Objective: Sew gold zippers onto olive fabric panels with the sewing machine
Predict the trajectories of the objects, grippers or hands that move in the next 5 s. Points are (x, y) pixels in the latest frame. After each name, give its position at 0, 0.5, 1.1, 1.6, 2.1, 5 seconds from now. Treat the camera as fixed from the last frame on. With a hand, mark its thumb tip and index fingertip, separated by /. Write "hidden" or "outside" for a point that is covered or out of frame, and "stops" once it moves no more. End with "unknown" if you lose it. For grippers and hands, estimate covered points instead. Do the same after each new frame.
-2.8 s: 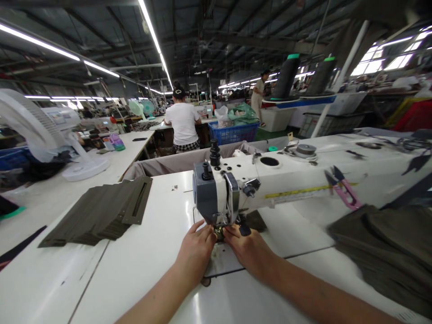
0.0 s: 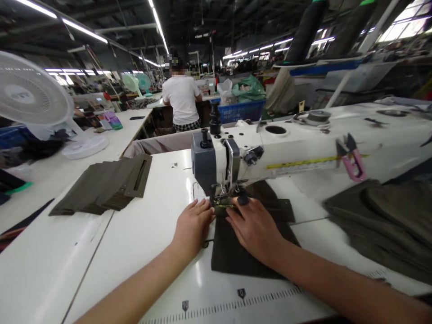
left hand: (213, 212)/(217, 211) (214, 215)/(219, 214) (215, 213)/(219, 213) (213, 210)/(218, 211) (212, 208)/(217, 210) (188, 249)/(184, 233)
right hand: (231, 216)/(227, 209) (232, 210)/(221, 208) (233, 211)/(221, 208) (230, 209)/(220, 207) (229, 208)/(219, 206) (328, 303)/(305, 282)

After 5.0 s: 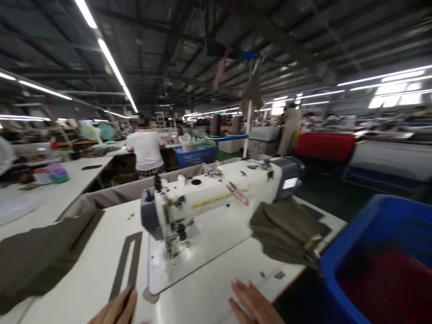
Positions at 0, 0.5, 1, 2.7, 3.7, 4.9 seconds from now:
olive fabric panel with gold zipper: (287, 227) (289, 220) (203, 300) (218, 307) (204, 298) (202, 302)
slotted olive fabric strip: (127, 265) (128, 277) (130, 294) (130, 294) (130, 294) outside
right hand: (247, 308)/(234, 298) (298, 221)/(295, 224) outside unknown

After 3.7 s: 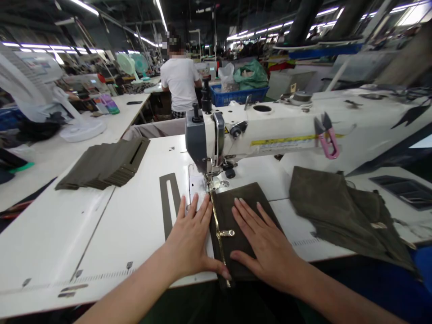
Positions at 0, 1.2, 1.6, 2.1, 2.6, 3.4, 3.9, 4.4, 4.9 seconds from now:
olive fabric panel with gold zipper: (244, 229) (242, 231) (250, 235) (253, 227) (259, 213) (252, 225) (246, 210) (242, 208) (242, 208)
slotted olive fabric strip: (170, 203) (180, 257) (221, 246) (223, 241) (231, 216) (225, 228) (219, 215) stops
left hand: (232, 276)/(213, 203) (174, 229)/(189, 220) (206, 222)/(215, 208) (206, 217)/(214, 207) (203, 216)/(217, 198) (208, 216)/(215, 207) (208, 200)/(214, 194) stops
right hand: (233, 249)/(232, 209) (216, 248)/(215, 206) (220, 246)/(215, 205) (225, 219)/(214, 198) (221, 219)/(212, 196) (223, 233)/(212, 204) (222, 213)/(210, 190) stops

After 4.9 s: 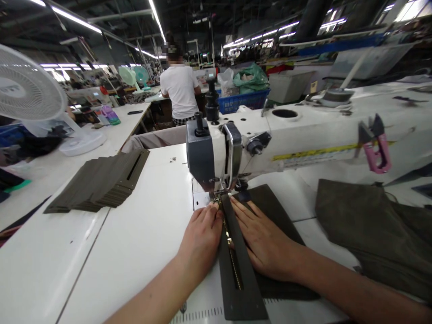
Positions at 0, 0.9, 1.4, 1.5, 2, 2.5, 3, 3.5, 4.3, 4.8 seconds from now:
olive fabric panel with gold zipper: (265, 243) (265, 229) (267, 235) (266, 233) (258, 214) (254, 210) (254, 207) (252, 207) (253, 206) (249, 209)
slotted olive fabric strip: (235, 254) (227, 238) (232, 239) (231, 236) (228, 218) (224, 216) (222, 216) (224, 213) (224, 209) (224, 208)
left hand: (220, 222)/(225, 214) (216, 215)/(222, 211) (221, 244)/(228, 233) (221, 242)/(228, 230) (219, 221)/(224, 216) (214, 213)/(219, 211) (206, 214)/(215, 212) (225, 239)/(228, 232) (227, 236)/(227, 241) (225, 237)/(224, 240)
right hand: (235, 240)/(222, 211) (237, 284)/(226, 262) (242, 291)/(230, 280) (242, 289)/(229, 276) (234, 251)/(225, 249) (229, 237)/(221, 240) (237, 220)/(223, 210) (229, 200)/(227, 205) (233, 196)/(232, 197) (233, 194)/(231, 194)

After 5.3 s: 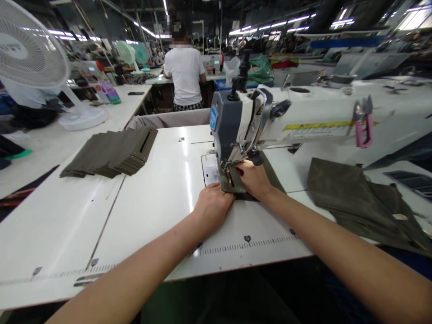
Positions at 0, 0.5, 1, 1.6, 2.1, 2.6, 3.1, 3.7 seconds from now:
olive fabric panel with gold zipper: (253, 178) (253, 177) (258, 176) (261, 173) (258, 169) (256, 165) (254, 165) (252, 167)
left hand: (232, 197)/(231, 201) (233, 201)/(230, 206) (225, 203)/(232, 197) (230, 197)/(231, 198) (228, 185)/(229, 189) (223, 176)/(225, 178) stops
right hand: (236, 171)/(233, 174) (238, 166)/(237, 169) (245, 200)/(231, 195) (247, 195)/(233, 192) (244, 184)/(234, 187) (241, 174)/(234, 179) stops

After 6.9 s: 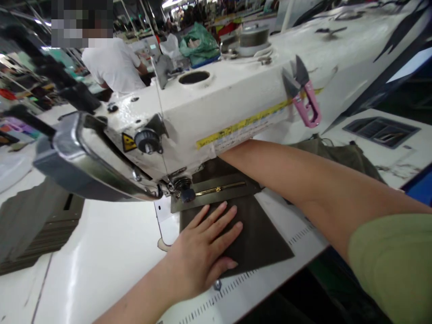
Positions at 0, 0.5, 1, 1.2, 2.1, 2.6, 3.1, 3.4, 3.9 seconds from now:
olive fabric panel with gold zipper: (233, 216) (234, 210) (228, 215) (225, 217) (227, 214) (225, 211) (225, 212) (225, 212) (215, 234)
slotted olive fabric strip: (215, 192) (212, 186) (210, 191) (214, 189) (216, 184) (213, 182) (214, 178) (211, 179) (208, 205)
left hand: (232, 259)/(244, 225) (244, 247)/(250, 215) (178, 226)/(182, 219) (174, 214)/(179, 211) (179, 217)/(183, 213) (180, 210)/(180, 212) (177, 209)/(178, 211) (174, 209)/(178, 213) (164, 234)/(174, 230)

